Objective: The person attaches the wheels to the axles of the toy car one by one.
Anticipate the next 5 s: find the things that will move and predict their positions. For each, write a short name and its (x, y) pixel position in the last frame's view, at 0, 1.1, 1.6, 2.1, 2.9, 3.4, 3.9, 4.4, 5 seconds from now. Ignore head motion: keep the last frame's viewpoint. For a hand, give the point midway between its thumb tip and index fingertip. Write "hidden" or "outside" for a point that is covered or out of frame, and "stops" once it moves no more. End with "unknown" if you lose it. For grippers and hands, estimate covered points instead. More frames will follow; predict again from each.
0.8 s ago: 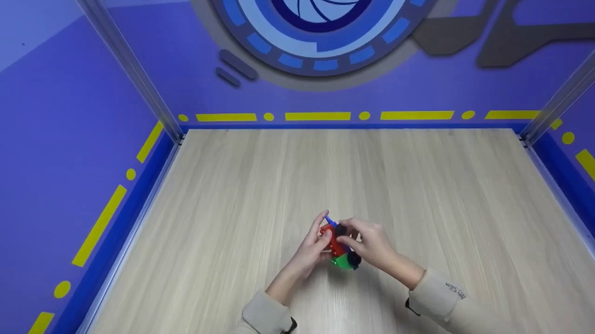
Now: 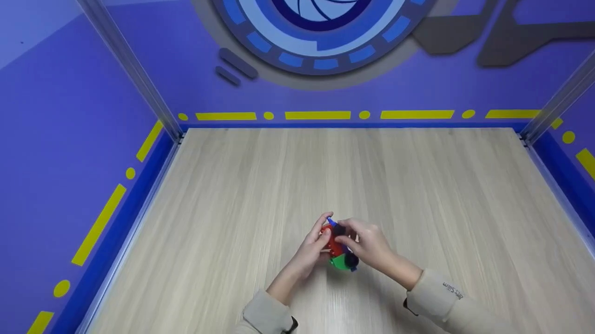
red, green and blue toy car: (338, 246) (338, 247) (339, 247) (338, 246) (338, 246) (339, 244) (340, 237) (343, 234) (349, 218)
right hand: (339, 235) (339, 237) (340, 237) (338, 236) (338, 235) (342, 233) (345, 247) (351, 245) (363, 227)

